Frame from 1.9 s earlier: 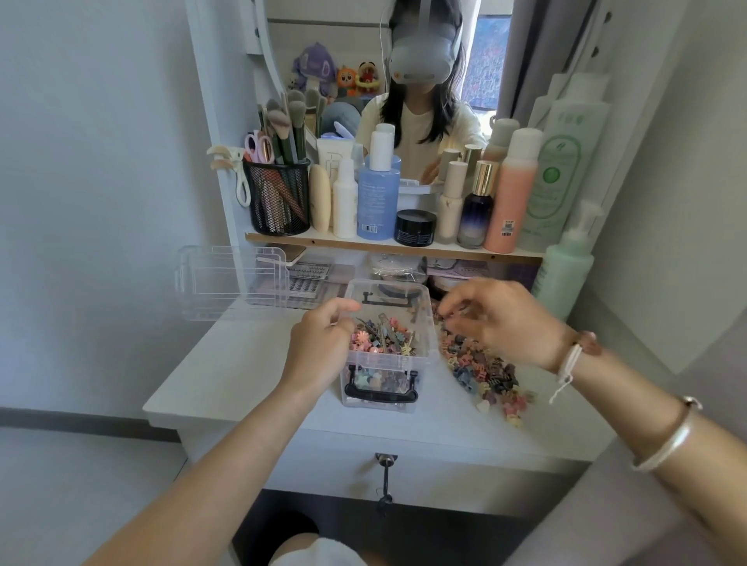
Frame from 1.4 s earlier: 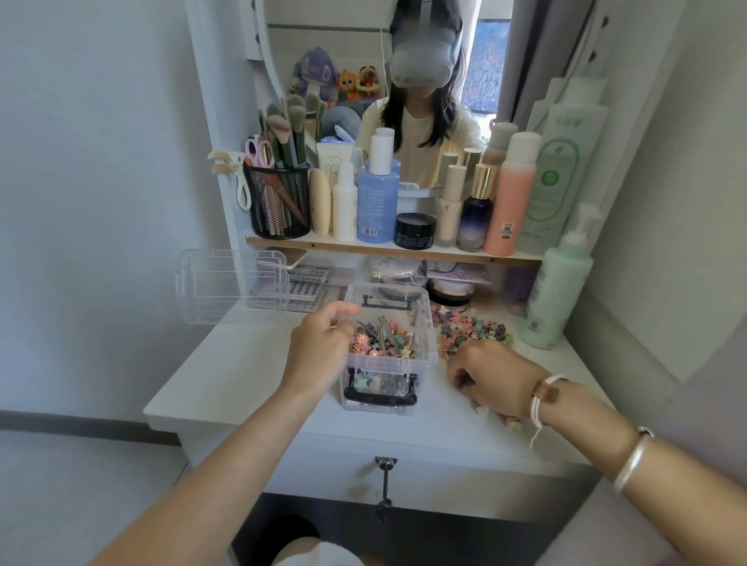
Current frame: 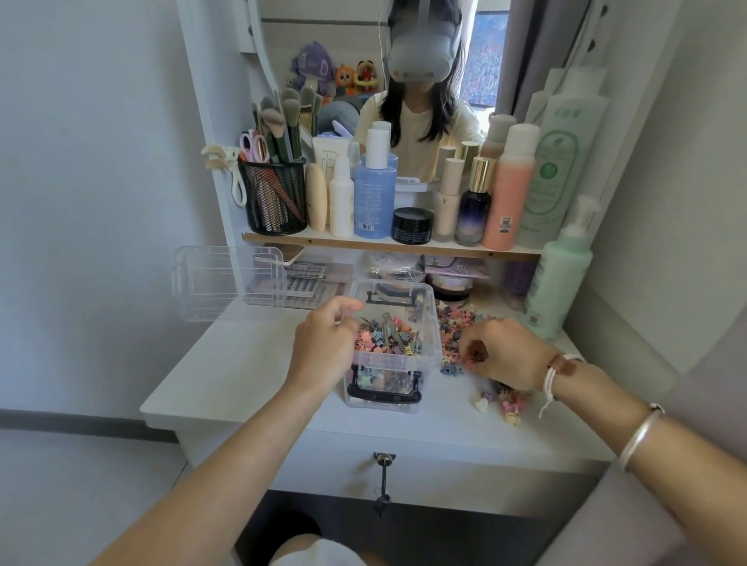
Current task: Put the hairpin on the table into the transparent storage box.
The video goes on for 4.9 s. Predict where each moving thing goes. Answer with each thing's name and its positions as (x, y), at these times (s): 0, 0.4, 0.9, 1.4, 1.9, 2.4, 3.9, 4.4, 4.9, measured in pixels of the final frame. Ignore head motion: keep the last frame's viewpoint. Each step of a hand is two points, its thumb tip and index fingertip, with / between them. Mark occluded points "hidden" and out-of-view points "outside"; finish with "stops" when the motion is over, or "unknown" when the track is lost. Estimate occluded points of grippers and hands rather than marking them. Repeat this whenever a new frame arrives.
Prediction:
transparent plastic storage tray: (393, 324) (393, 324) (386, 322) (374, 317) (379, 321) (391, 327) (391, 325) (390, 325) (381, 320)
small dark hair clips: (470, 356) (415, 295) hidden hidden hidden hidden hidden hidden hidden
small pink hair clips: hidden (439, 377) (439, 377) (439, 359) hidden hidden hidden hidden hidden
small white hair clips: hidden hidden hidden hidden hidden hidden (470, 391) (457, 370) (438, 291)
left hand: (345, 313)/(363, 299) (345, 312)/(364, 298) (338, 312)/(354, 295) (326, 309)/(342, 295) (331, 313)/(347, 297) (342, 319)/(358, 302) (343, 314)/(360, 301) (342, 316)/(357, 302) (332, 308)/(349, 293)
right hand: (465, 358)/(457, 356) (411, 299)/(412, 293) (440, 366)/(433, 341) (438, 358)/(427, 355) (415, 295)/(402, 280) (484, 421)/(490, 377) (491, 416)/(466, 381) (459, 364)/(450, 369) (431, 298)/(426, 299)

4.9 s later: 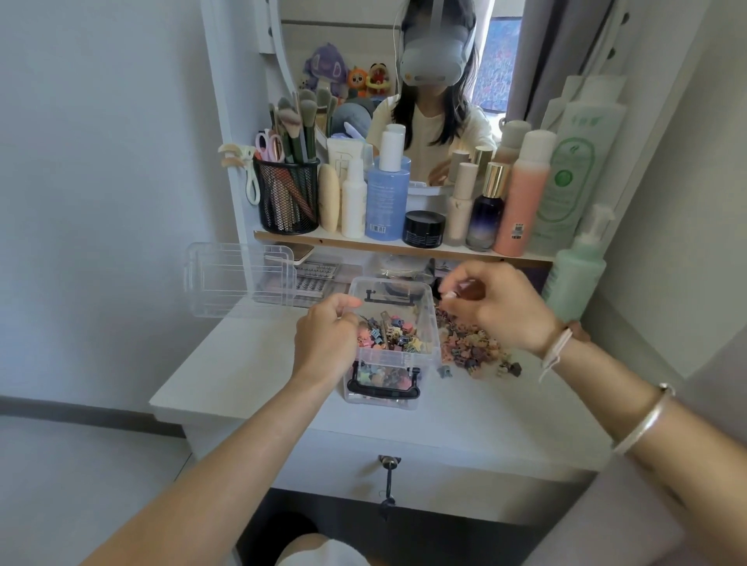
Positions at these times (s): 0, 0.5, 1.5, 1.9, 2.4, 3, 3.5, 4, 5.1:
transparent plastic storage tray: (391, 322) (387, 312) (386, 312) (388, 313) (390, 315) (375, 313) (372, 311) (368, 301) (362, 300)
pinch of colorful mini hair clips: hidden hidden (458, 356) (447, 355) (408, 300) hidden hidden hidden hidden
pinch of colorful mini hair clips: hidden hidden hidden hidden hidden (431, 342) (389, 280) hidden hidden
left hand: (343, 309)/(359, 295) (340, 298)/(353, 287) (342, 302)/(355, 291) (341, 302)/(356, 291) (345, 300)/(360, 292) (329, 301)/(341, 290) (327, 300)/(340, 288) (325, 291)/(336, 282) (317, 292)/(329, 280)
right hand: (442, 302)/(438, 303) (438, 340)/(436, 337) (445, 328)/(439, 321) (453, 352)/(444, 353) (410, 295)/(401, 292) (446, 340)/(423, 333) (394, 279)/(388, 270) (422, 314)/(402, 301) (412, 333)/(403, 301)

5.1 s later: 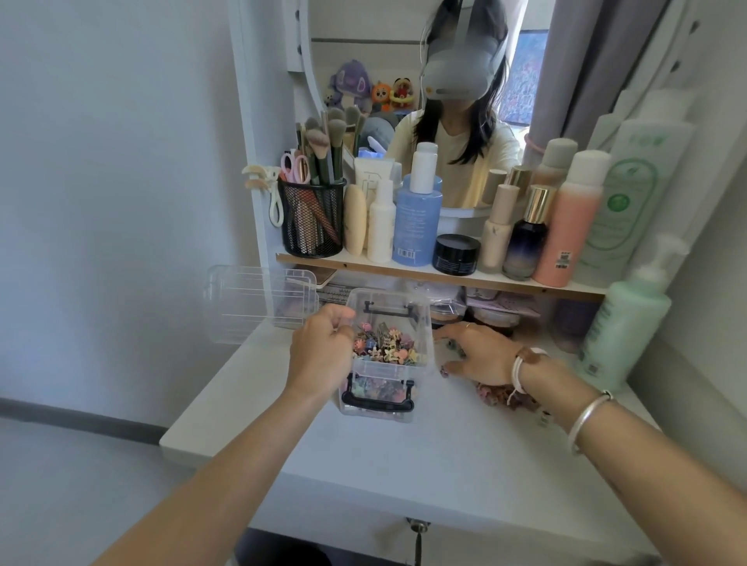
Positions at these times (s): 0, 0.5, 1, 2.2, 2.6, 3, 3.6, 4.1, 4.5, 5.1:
transparent plastic storage tray: (389, 333) (388, 331) (387, 331) (391, 334) (410, 342) stops
pinch of colorful mini hair clips: hidden hidden hidden hidden hidden (487, 373) (474, 381) (436, 318) hidden hidden
pinch of colorful mini hair clips: hidden hidden hidden hidden hidden hidden hidden hidden (468, 370) (447, 311)
left hand: (340, 323)/(353, 309) (340, 320)/(351, 308) (341, 322)/(352, 309) (345, 324)/(357, 312) (359, 330)/(372, 317) (364, 328)/(375, 315) (368, 330)/(379, 318) stops
right hand: (442, 368)/(431, 331) (442, 350)/(433, 353) (451, 350)/(439, 352) (428, 354)/(431, 363) (417, 307)/(416, 294) (478, 394)/(465, 364) (482, 374)/(468, 377) (437, 314)/(429, 304) (470, 367)/(458, 366) (449, 311)/(436, 302)

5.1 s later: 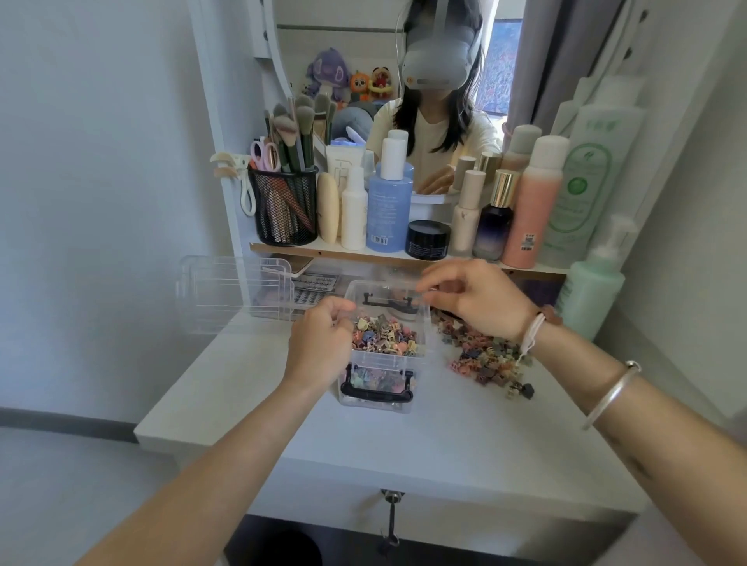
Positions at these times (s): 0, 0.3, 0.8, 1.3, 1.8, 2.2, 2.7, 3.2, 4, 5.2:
transparent plastic storage tray: (388, 323) (387, 323) (385, 323) (385, 324) (402, 327) (404, 327) (405, 328) (405, 328) (388, 325) (388, 324)
small pink hair clips: (458, 366) (451, 363) (408, 323) hidden hidden hidden hidden hidden hidden hidden
small black and beige hair clips: hidden hidden (523, 390) (523, 390) (523, 390) (523, 390) (486, 353) (444, 288) hidden hidden
left hand: (343, 316)/(356, 306) (344, 314)/(357, 306) (344, 318)/(357, 306) (344, 316)/(357, 306) (356, 320)/(369, 307) (359, 317)/(372, 308) (360, 320)/(373, 309) (359, 321)/(374, 311) (346, 314)/(359, 309) (344, 318)/(359, 308)
right hand: (419, 294)/(407, 286) (457, 361)/(441, 366) (413, 308)/(403, 294) (480, 377)/(467, 371) (422, 296)/(414, 270) (499, 370)/(481, 358) (480, 351)/(469, 348) (441, 289)/(430, 280) (429, 295)/(419, 285) (459, 325)/(446, 312)

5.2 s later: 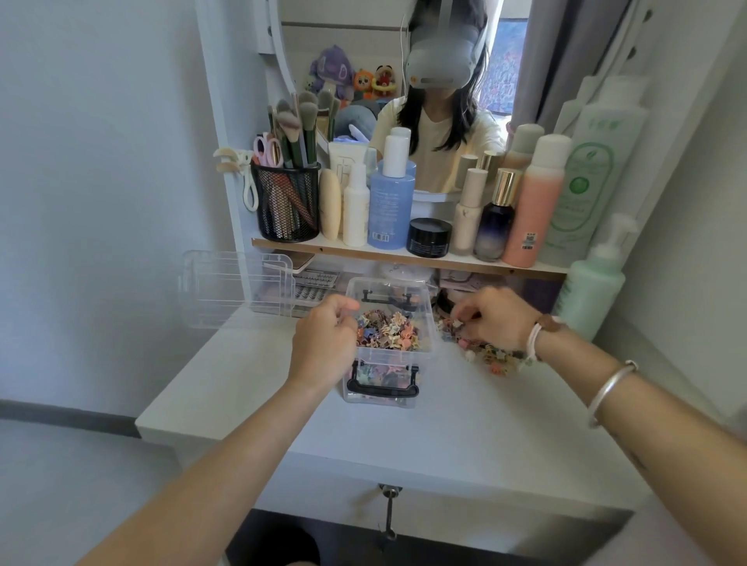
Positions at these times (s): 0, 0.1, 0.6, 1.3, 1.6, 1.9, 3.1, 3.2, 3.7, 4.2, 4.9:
small dark hair clips: hidden (462, 340) (434, 279) hidden hidden hidden hidden hidden hidden hidden hidden
small white hair clips: hidden hidden hidden hidden hidden hidden (435, 319) (429, 290) hidden hidden hidden
small mauve hair clip: hidden hidden hidden hidden hidden hidden (455, 352) (455, 352) (455, 352) (427, 279) hidden
right hand: (459, 323)/(446, 310) (464, 350)/(450, 333) (435, 283)/(428, 277) (455, 335)/(439, 334) (459, 334)/(441, 335) (453, 321)/(440, 320) (442, 321)/(432, 319) (428, 294)/(422, 291) (454, 355)/(446, 335) (428, 286)/(420, 278) (476, 362)/(464, 361)

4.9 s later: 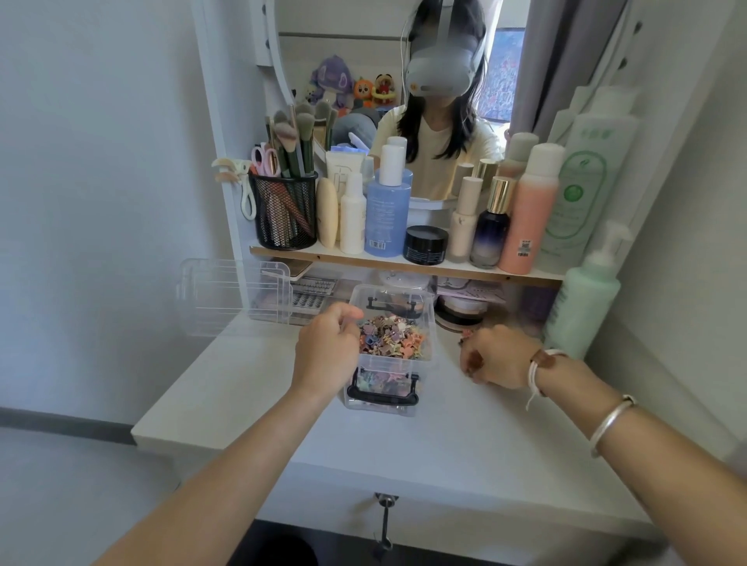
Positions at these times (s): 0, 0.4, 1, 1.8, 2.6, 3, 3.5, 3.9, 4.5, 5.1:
transparent plastic storage tray: (392, 328) (391, 328) (408, 334) (416, 337) (409, 335) (409, 333) (409, 332) (409, 334) (409, 333) (403, 326)
small beige hair clips: (469, 365) (398, 320) hidden hidden hidden hidden hidden hidden hidden hidden
small peach hair clips: hidden (494, 372) (487, 368) (451, 292) hidden hidden hidden hidden hidden hidden
pinch of colorful mini hair clips: hidden hidden hidden (474, 347) (466, 343) (419, 316) hidden hidden hidden hidden
pinch of colorful mini hair clips: hidden hidden hidden hidden hidden (466, 343) (466, 343) (462, 349) (436, 287) hidden
left hand: (346, 320)/(363, 313) (348, 320)/(364, 311) (359, 323)/(377, 313) (368, 322)/(386, 315) (360, 317)/(374, 310) (359, 319)/(374, 310) (359, 317)/(374, 308) (359, 317)/(374, 310) (360, 317)/(375, 309) (355, 311)/(368, 303)
right hand: (473, 370)/(461, 369) (420, 298)/(409, 275) (482, 373)/(473, 357) (443, 295)/(445, 287) (476, 342)/(463, 345) (421, 291)/(410, 284) (451, 361)/(450, 334) (469, 353)/(457, 354) (431, 279)/(424, 286) (463, 341)/(444, 331)

